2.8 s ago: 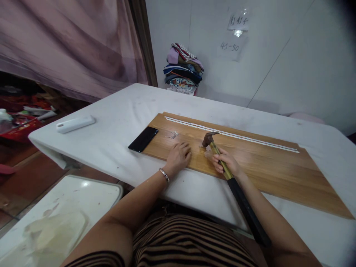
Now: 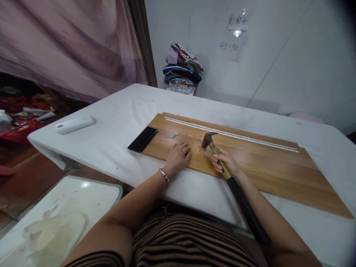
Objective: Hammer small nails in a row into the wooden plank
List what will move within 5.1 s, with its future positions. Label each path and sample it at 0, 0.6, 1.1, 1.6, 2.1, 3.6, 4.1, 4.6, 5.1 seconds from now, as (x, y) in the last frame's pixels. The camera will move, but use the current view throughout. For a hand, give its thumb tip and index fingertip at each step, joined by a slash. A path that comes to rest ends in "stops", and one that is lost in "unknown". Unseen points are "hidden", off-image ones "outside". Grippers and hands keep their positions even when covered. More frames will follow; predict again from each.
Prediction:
claw hammer with yellow and black handle: (230, 178) (230, 178) (230, 179) (230, 179) (230, 179) (231, 183) (221, 186) (220, 184) (220, 183)
left hand: (190, 153)/(190, 154) (190, 153)/(191, 154) (190, 153)/(190, 155) (190, 152)/(190, 155) (190, 153)/(190, 155) (213, 149)/(217, 159) stops

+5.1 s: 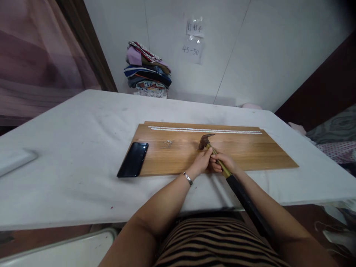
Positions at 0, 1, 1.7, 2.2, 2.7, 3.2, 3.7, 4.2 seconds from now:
claw hammer with yellow and black handle: (229, 176) (229, 176) (224, 171) (195, 173) (186, 181) (189, 179) stops
left hand: (212, 148)/(215, 156) (213, 148)/(215, 157) (211, 144)/(210, 152) (202, 139)/(204, 149) (201, 146)/(201, 156) (203, 145)/(204, 154) stops
right hand: (212, 156)/(213, 156) (212, 157)/(212, 154) (213, 154)/(210, 150) (227, 160)/(221, 151) (238, 139)/(237, 134) (233, 136)/(232, 131) (232, 137)/(230, 133) (232, 138)/(229, 133)

